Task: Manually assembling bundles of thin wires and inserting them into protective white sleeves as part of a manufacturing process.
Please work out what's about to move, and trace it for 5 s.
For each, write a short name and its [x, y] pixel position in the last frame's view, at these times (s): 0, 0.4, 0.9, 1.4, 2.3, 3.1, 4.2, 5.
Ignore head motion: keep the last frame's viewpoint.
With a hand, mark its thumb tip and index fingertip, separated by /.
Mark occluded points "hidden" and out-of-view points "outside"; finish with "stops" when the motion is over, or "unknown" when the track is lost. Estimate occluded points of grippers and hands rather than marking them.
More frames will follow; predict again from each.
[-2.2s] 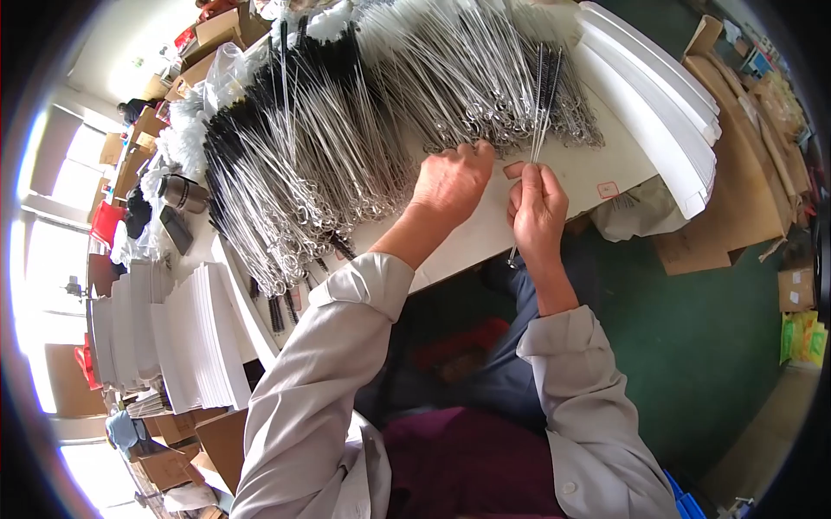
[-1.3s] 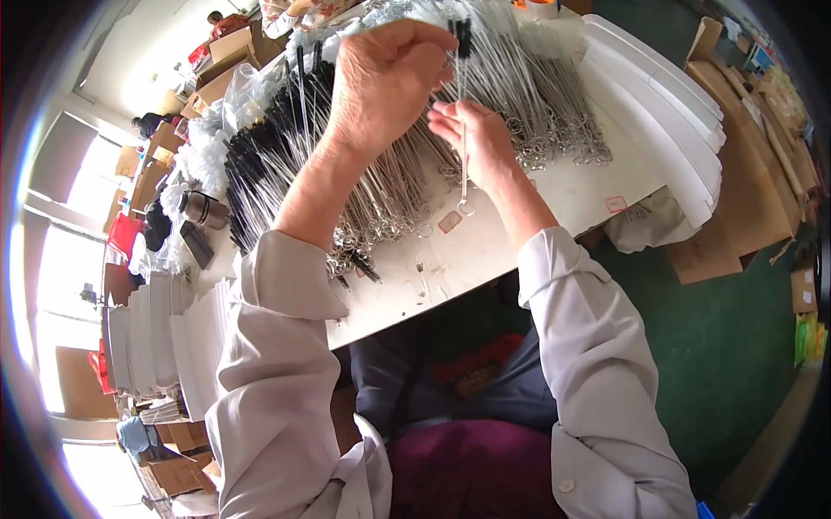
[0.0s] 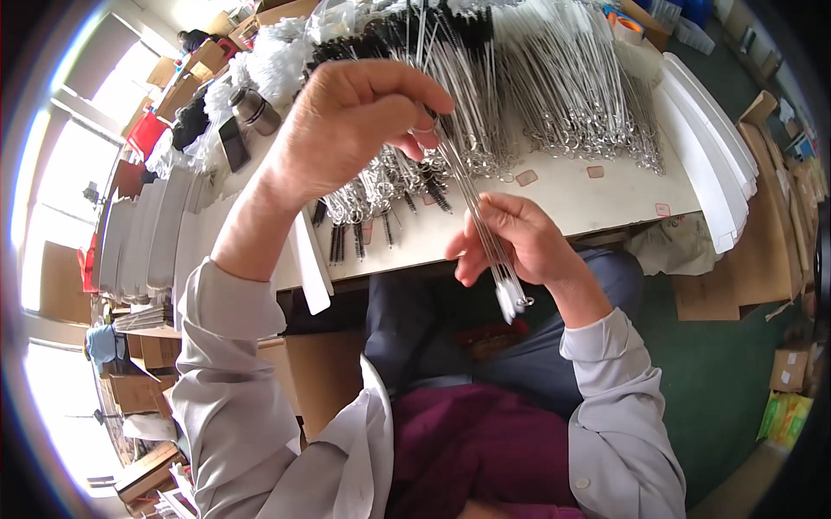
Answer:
bunch of black-bristled wire brushes: [478, 214] [460, 239] [451, 244] [451, 255] [417, 304] [420, 301] [420, 301] [488, 295]
bunch of white-bristled wire brushes: [470, 208] [452, 243] [446, 245] [444, 253] [410, 307] [415, 305] [417, 304] hidden
long white cardboard sleeve box: [308, 253] [308, 253] [308, 253] [308, 253] [270, 235] [272, 244] [287, 247] [373, 280]
left hand: [416, 109]/[444, 107] [373, 170]/[389, 157] [363, 197]/[366, 190] [328, 246]/[299, 249] [294, 235]/[303, 219] [300, 235]/[309, 222] [317, 243]/[333, 231] [427, 352]/[421, 329]
right hand: [486, 200]/[468, 229] [476, 251]/[463, 271] [472, 265]/[462, 278] [472, 277]/[470, 289] [449, 324]/[450, 333] [448, 321]/[452, 337] [450, 312]/[456, 335] [461, 316]/[477, 304]

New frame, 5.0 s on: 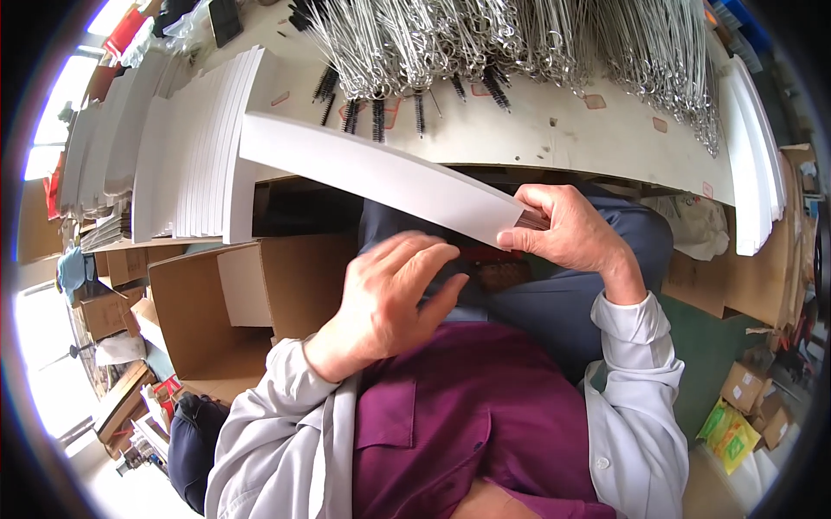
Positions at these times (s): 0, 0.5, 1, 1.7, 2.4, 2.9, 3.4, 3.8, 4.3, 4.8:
bunch of black-bristled wire brushes: [532, 219] [511, 227] [493, 234] [494, 232] hidden hidden hidden hidden hidden hidden
long white cardboard sleeve box: [387, 175] [397, 267] [414, 264] [418, 265] [421, 269] [457, 255] [462, 253] [461, 257] stops
left hand: [454, 279]/[456, 250] [449, 273]/[457, 236] [458, 260]/[451, 229] [461, 265]/[451, 234] [461, 267]/[450, 237] [475, 269]/[463, 221] [479, 268]/[469, 224] [479, 268]/[463, 226] [476, 268]/[464, 238] [476, 268]/[461, 236]
right hand: [498, 238]/[513, 226] [481, 269]/[486, 241] [498, 206]/[516, 216] [504, 218]/[510, 213] [481, 237]/[481, 228] [486, 258]/[473, 254] [489, 251]/[486, 242] [476, 249]/[477, 239] [479, 242]/[479, 244] [477, 245]/[477, 247]

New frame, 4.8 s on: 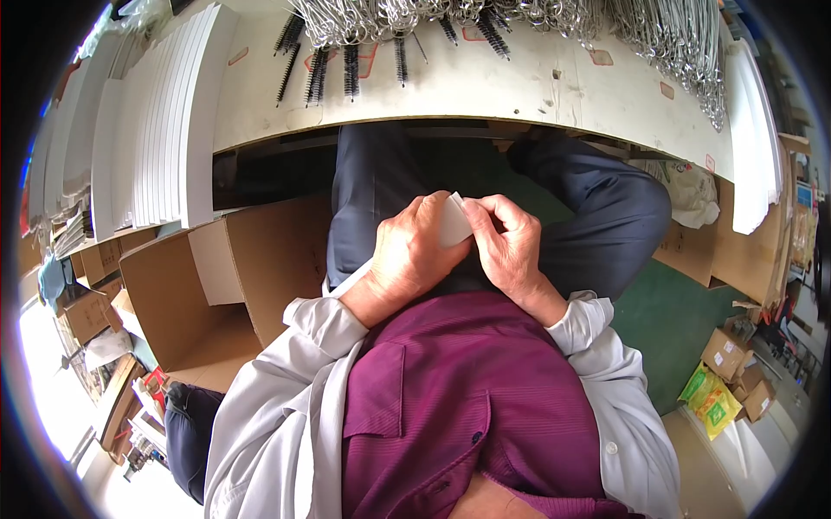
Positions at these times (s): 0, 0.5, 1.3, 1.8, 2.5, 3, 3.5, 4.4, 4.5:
long white cardboard sleeve box: [451, 223] [436, 210] [149, 156] [108, 156] [140, 117] hidden hidden hidden hidden
long white cardboard sleeve box: hidden hidden hidden hidden hidden [774, 162] [774, 162] [664, 38] [637, 36]
left hand: [464, 231]/[448, 196] [450, 222]/[431, 182] [152, 187]/[140, 182] [114, 147]/[104, 143] [128, 159]/[124, 150] [97, 163]/[80, 152] [338, 108]/[332, 76] [460, 144]/[475, 98] [487, 159]/[509, 108]
right hand: [467, 206]/[466, 208] [441, 222]/[444, 181] [492, 100]/[490, 94] [492, 100]/[493, 99] [506, 110]/[506, 109] [614, 127]/[617, 127] [725, 197]/[750, 190] [706, 184]/[738, 165] [685, 184]/[720, 154]

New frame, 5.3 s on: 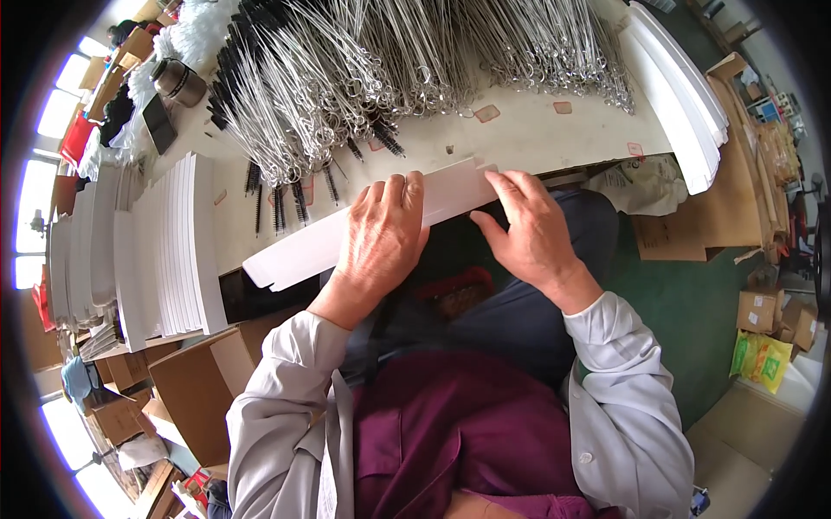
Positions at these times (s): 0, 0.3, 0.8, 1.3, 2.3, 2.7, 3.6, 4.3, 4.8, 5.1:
long white cardboard sleeve box: [370, 223] [362, 228] [361, 229] [365, 232] [410, 215] [408, 169] [420, 190] [388, 266] [395, 267] [402, 271]
left hand: [417, 228]/[416, 174] [412, 226]/[413, 175] [411, 232]/[414, 179] [415, 236]/[419, 193] [427, 241]/[417, 186] [417, 197]/[401, 150] [360, 235]/[361, 189] [408, 287]/[398, 230] [410, 291]/[389, 260] [414, 297]/[395, 262]
right hand: [482, 214]/[491, 172] [460, 214]/[475, 183] [473, 199]/[473, 193] [484, 197]/[470, 212] [466, 225]/[450, 176] [482, 171]/[467, 133] [503, 182]/[492, 138] [468, 228]/[431, 209] [454, 253]/[459, 221] [441, 263]/[444, 242]

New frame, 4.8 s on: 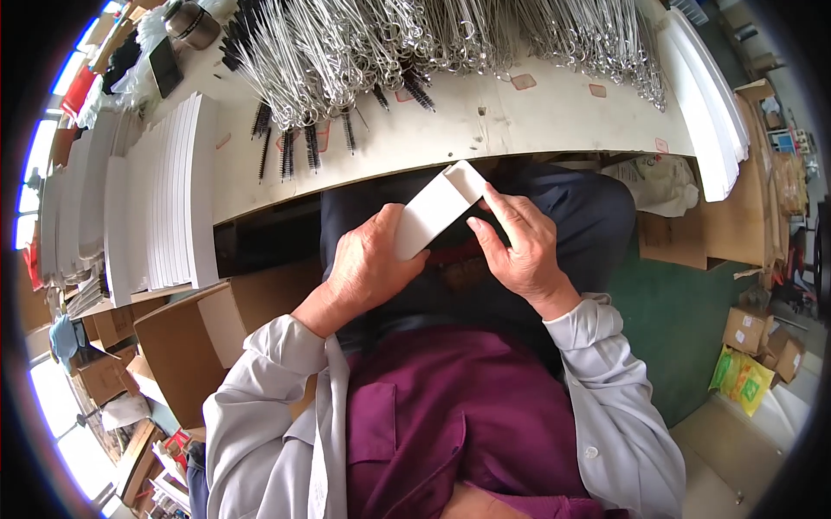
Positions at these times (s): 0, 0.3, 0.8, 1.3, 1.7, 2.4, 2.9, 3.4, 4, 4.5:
long white cardboard sleeve box: [413, 227] [418, 232] [430, 241] [433, 247] [431, 250] [431, 256] [426, 250] [422, 250] [429, 193] [243, 107]
left hand: [421, 256]/[402, 220] [424, 262]/[408, 223] [451, 257]/[439, 209] [449, 259]/[437, 230] [449, 261]/[428, 218] [447, 268]/[428, 245] [444, 264]/[422, 237] [439, 264]/[423, 231] [375, 260]/[357, 212] [278, 200]/[239, 184]
right hand: [474, 220]/[485, 186] [459, 229]/[464, 207] [448, 239]/[454, 254] [447, 242]/[448, 224] [443, 239]/[440, 234] [448, 235]/[448, 244] [431, 258]/[432, 226] [430, 261]/[431, 225] [536, 143]/[534, 122] [504, 124]/[499, 109]

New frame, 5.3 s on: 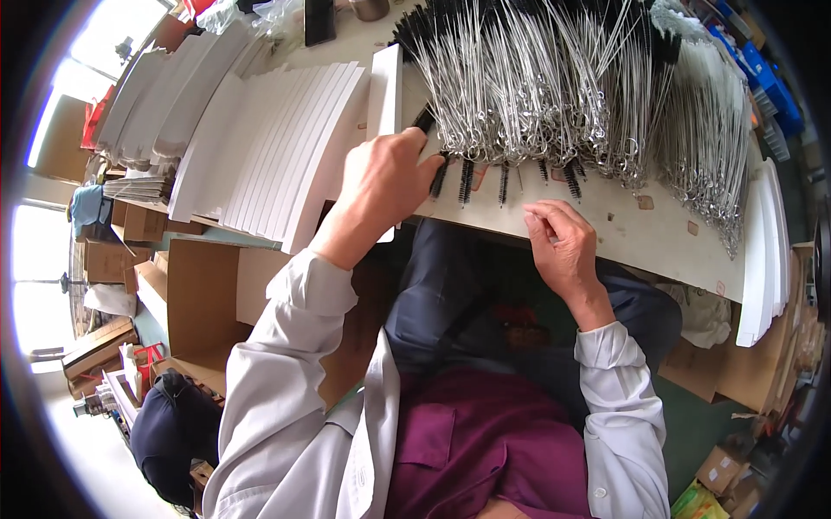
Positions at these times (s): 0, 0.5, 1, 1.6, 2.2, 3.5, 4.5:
bunch of black-bristled wire brushes: hidden hidden hidden [412, 77] [421, 90] [681, 208] [697, 230]
left hand: [433, 160]/[410, 143] [434, 138]/[443, 128] [441, 119]/[440, 116] [423, 108]/[430, 109] [425, 132]/[442, 145] [588, 298]/[595, 315] [640, 149]/[635, 143]
right hand: [529, 217]/[529, 208] [527, 216]/[528, 210] [526, 216]/[527, 212] [435, 146]/[435, 114] [436, 138]/[434, 108] [685, 212]/[664, 197] [692, 233]/[678, 224]

